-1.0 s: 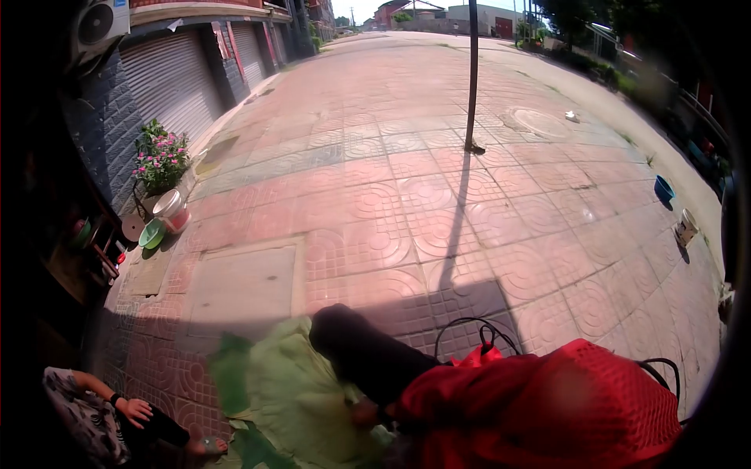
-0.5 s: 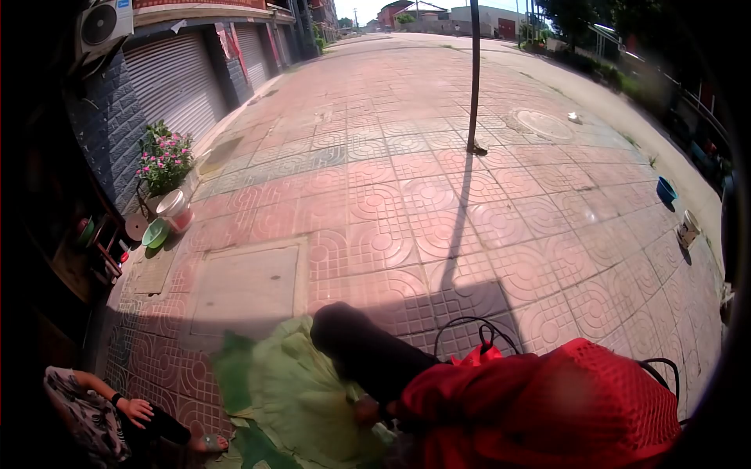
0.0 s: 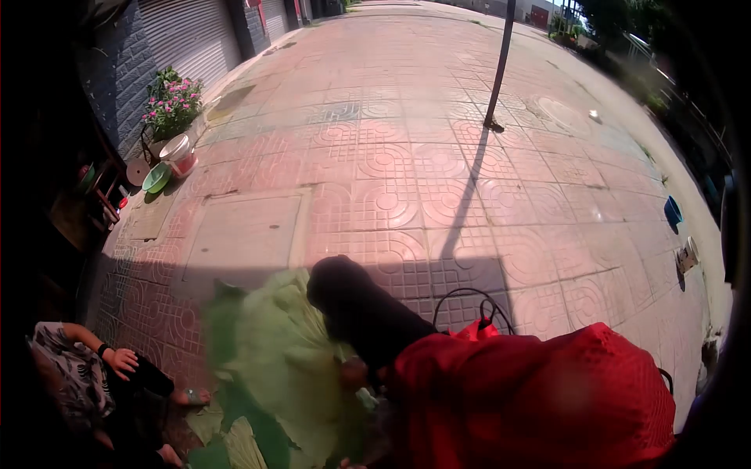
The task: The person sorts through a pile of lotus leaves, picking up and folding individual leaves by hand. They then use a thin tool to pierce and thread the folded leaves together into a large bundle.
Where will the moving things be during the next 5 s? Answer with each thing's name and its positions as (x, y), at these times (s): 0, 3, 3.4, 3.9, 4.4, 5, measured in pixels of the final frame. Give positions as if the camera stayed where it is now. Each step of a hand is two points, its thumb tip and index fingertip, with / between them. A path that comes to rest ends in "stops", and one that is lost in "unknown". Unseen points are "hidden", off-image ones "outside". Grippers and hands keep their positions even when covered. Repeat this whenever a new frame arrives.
large pale green lotus leaf: (290, 358) (286, 365) (291, 366) (286, 372) (290, 375) (283, 375)
left hand: (350, 467)/(346, 461) outside outside stops
right hand: (341, 383)/(343, 381) (333, 378)/(329, 366) (336, 378)/(331, 370) (318, 370)/(315, 372) (330, 381)/(325, 379) (311, 362)/(308, 358)

